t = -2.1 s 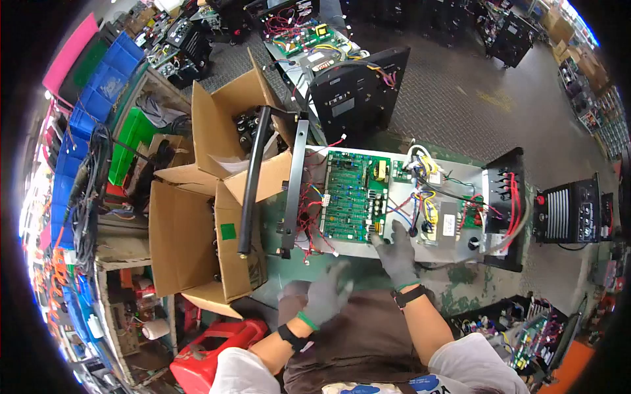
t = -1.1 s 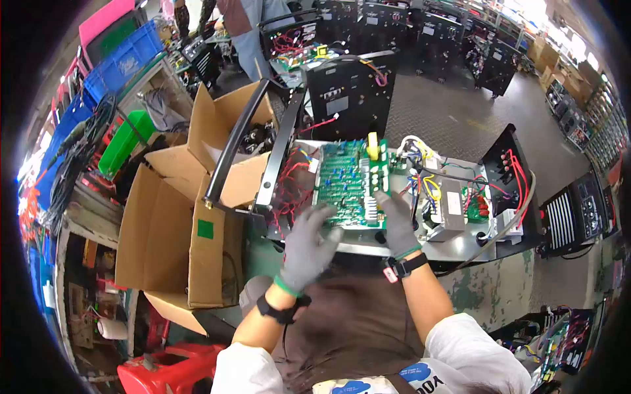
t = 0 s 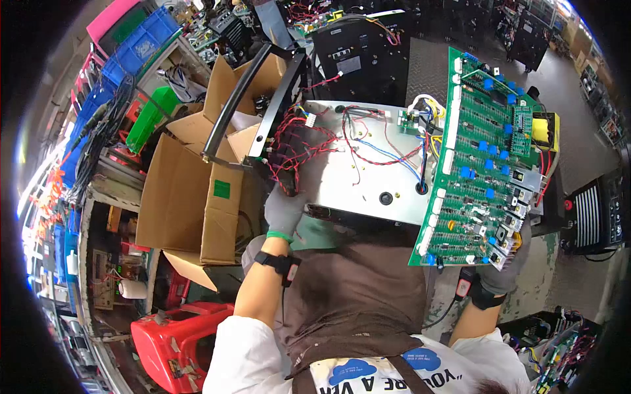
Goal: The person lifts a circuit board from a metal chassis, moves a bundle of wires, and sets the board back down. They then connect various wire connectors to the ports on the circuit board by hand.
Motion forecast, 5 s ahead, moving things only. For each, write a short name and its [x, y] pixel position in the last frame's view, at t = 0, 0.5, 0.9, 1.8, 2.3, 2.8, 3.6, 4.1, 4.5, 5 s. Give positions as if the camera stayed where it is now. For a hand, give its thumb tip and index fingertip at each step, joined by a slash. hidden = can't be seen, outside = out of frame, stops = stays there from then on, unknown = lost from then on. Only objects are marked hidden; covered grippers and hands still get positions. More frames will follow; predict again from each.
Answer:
green circuit board: [485, 165] [499, 166] [496, 165] [518, 172] [348, 183] [227, 275] [264, 268] [261, 271] [259, 273] [252, 284]
bundle of red wires with white connectors: [296, 153] [302, 165] [300, 155] [300, 150] stops
blue twisted wire: [389, 156] [389, 156] [389, 156] [389, 156] [389, 156] [389, 156] [420, 200] [436, 226] [419, 227] [419, 227]
red and black wire harness: [360, 153] [360, 153] [360, 153] [360, 153] [360, 153] [360, 153] [360, 153] [360, 153] [348, 149] [345, 71]
left hand: [303, 191]/[291, 184] [310, 167]/[315, 174] [323, 185]/[323, 182] [342, 229]/[333, 221] [321, 253]/[327, 204] [203, 308]/[218, 278] [237, 287]/[250, 270] unknown
right hand: [527, 227]/[516, 214] [532, 229]/[522, 211] [533, 228]/[523, 212] [550, 239]/[543, 222] [440, 249]/[416, 221] [386, 155]/[397, 132] [354, 185]/[352, 176] [411, 303]/[404, 285] [380, 163]/[385, 145] [376, 82]/[375, 81]

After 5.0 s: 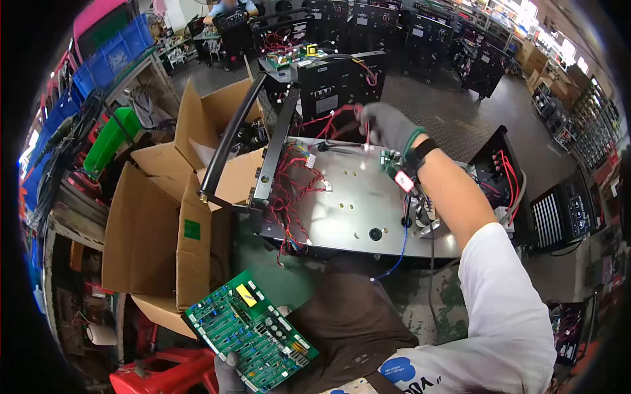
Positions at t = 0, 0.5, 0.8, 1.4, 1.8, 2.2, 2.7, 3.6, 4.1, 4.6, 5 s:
green circuit board: [250, 333] [244, 345] [247, 343] [248, 347] [250, 349] [249, 340] [246, 337] [250, 336] [252, 332] stops
red and black wire harness: [340, 113] [359, 92] [341, 143] stops
left hand: [232, 353]/[232, 337] [230, 370]/[231, 359] [232, 372]/[234, 361] unknown
right hand: [364, 124]/[362, 123] [393, 76]/[395, 73] [348, 149]/[341, 146] [310, 178]/[301, 166] [315, 197]/[311, 190] [346, 123]/[343, 117] [323, 162]/[336, 183] [342, 223]/[327, 211] [309, 210]/[310, 221] [423, 172]/[415, 169] [445, 172]/[443, 167]

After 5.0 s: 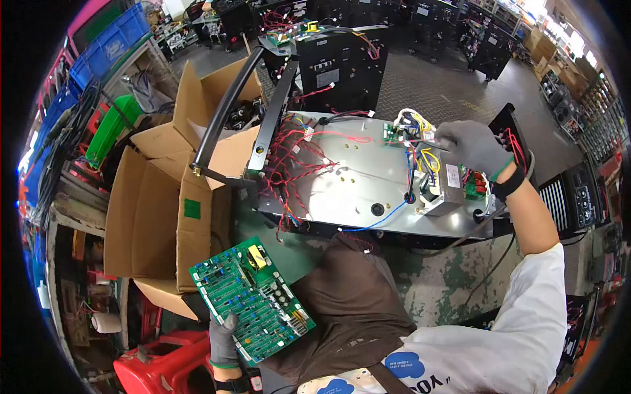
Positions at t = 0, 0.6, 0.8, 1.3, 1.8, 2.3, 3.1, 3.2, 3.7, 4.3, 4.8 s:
green circuit board: [252, 299] [253, 308] [251, 311] [251, 311] [252, 307] [252, 305] [253, 305] [254, 304] [254, 305] [266, 296] [306, 287]
long twisted red wire: hidden hidden hidden hidden hidden hidden hidden hidden [280, 200] [351, 189] [373, 171]
left hand: [232, 318]/[232, 296] [235, 327]/[231, 308] [233, 331]/[236, 314] [234, 331]/[236, 315] [236, 328]/[236, 309] [236, 326]/[230, 304] [237, 325]/[237, 306] [238, 325]/[238, 307] [238, 328]/[238, 309] [245, 318]/[243, 288] [284, 311]/[276, 271]
right hand: [445, 141]/[443, 137] [330, 141]/[332, 141] [332, 149]/[341, 156] [348, 152]/[343, 137] [299, 225]/[302, 192] [281, 206]/[291, 194] [300, 224]/[299, 224] [294, 235]/[298, 212] [277, 224]/[279, 209] [433, 204]/[421, 197] [444, 187]/[439, 179]

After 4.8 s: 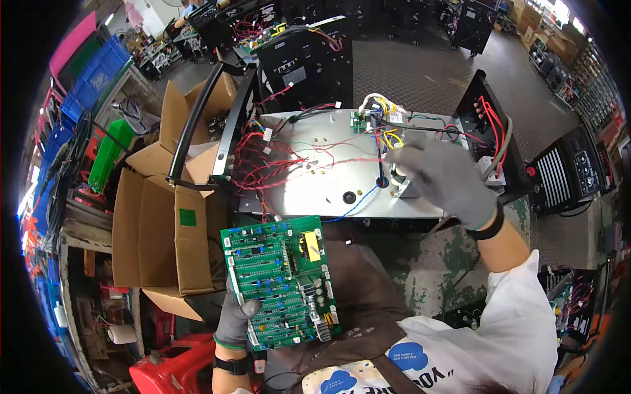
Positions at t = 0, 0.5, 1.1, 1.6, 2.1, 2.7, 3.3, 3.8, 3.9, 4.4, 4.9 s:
green circuit board: [280, 283] [274, 278] [272, 269] [277, 271] [322, 224] [395, 153] [410, 158] [397, 165] [401, 164] [398, 159] [405, 159]
bundle of red wires with white connectors: [258, 165] [258, 165] [258, 165] [258, 165] [258, 165] [258, 165] [261, 167] [261, 164] [259, 163] [261, 160] [265, 151]
long twisted red wire: [330, 164] [332, 204] [378, 269] [340, 161] [330, 171] [317, 185] stops
left hand: [255, 305]/[254, 269] [248, 297]/[254, 264] [247, 287]/[255, 256] [252, 289]/[259, 264] [289, 239]/[307, 223] [280, 206]/[253, 196] [275, 192]/[263, 187] [276, 184]/[266, 180] [274, 185]/[266, 184] [281, 163]/[288, 160] [280, 150]/[287, 152]
right hand: [405, 170]/[397, 162] [436, 247]/[423, 228] [411, 271]/[406, 259] [398, 113]/[391, 106] [366, 211]/[355, 207] [447, 154]/[431, 145] [461, 159]/[440, 154] stops

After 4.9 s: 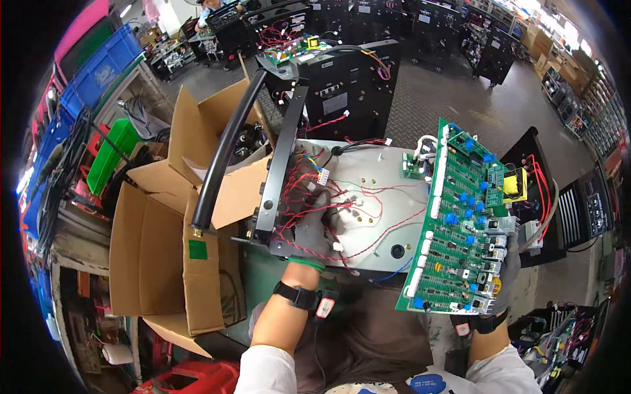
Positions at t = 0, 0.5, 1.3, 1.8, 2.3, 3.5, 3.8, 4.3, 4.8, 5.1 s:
green circuit board: [461, 222] [459, 225] [458, 225] [463, 224] [465, 218] [395, 226] [397, 241] [372, 230] [364, 217] [361, 213]
bundle of red wires with white connectors: [306, 197] [311, 195] [308, 200] [312, 192] [310, 192] [306, 181] [307, 178] [308, 181] [308, 184] [304, 187]
left hand: [320, 194]/[327, 196] [321, 184]/[324, 191] [327, 188]/[332, 196] [325, 181]/[326, 177] [331, 182]/[334, 194] [318, 171]/[325, 159] [325, 172]/[322, 162] [310, 173]/[320, 158] [311, 181]/[314, 168] [305, 198]/[309, 183]
right hand: [513, 232]/[494, 221] [510, 232]/[493, 222] [519, 233]/[499, 221] [525, 232]/[505, 220] [523, 229]/[505, 214] [450, 210]/[432, 204] [447, 237]/[429, 228] [417, 219]/[399, 211] [410, 207]/[391, 199] [405, 202]/[388, 197]

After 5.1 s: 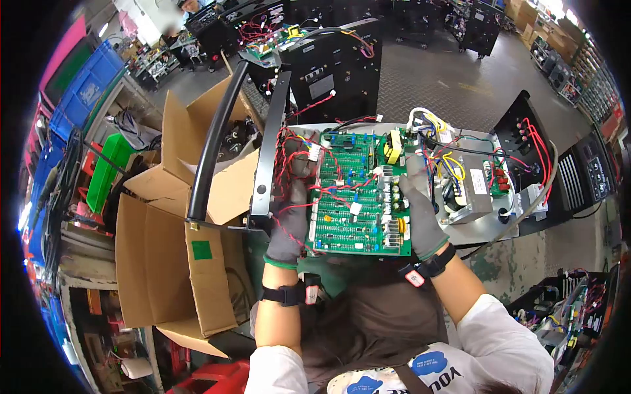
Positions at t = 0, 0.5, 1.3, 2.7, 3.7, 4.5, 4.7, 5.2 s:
green circuit board: [360, 193] [363, 193] [362, 189] [353, 199] [349, 196] [341, 188] [342, 184] [343, 179]
bundle of red wires with white connectors: [298, 172] [297, 179] [296, 182] [294, 193] [293, 181] [289, 181] [286, 177] [282, 179]
left hand: [300, 183]/[303, 169] [302, 240]/[304, 220] [306, 218]/[308, 214] [290, 242]/[290, 241] [297, 220]/[296, 216] [295, 230]/[292, 223] [294, 230]/[291, 223] [292, 226]/[289, 221]
right hand: [404, 177]/[385, 174] [405, 175]/[385, 173] [409, 166]/[393, 158] [399, 176]/[381, 172] [389, 179]/[370, 176] [372, 172]/[357, 174] [371, 177]/[358, 171] [374, 174]/[362, 171]

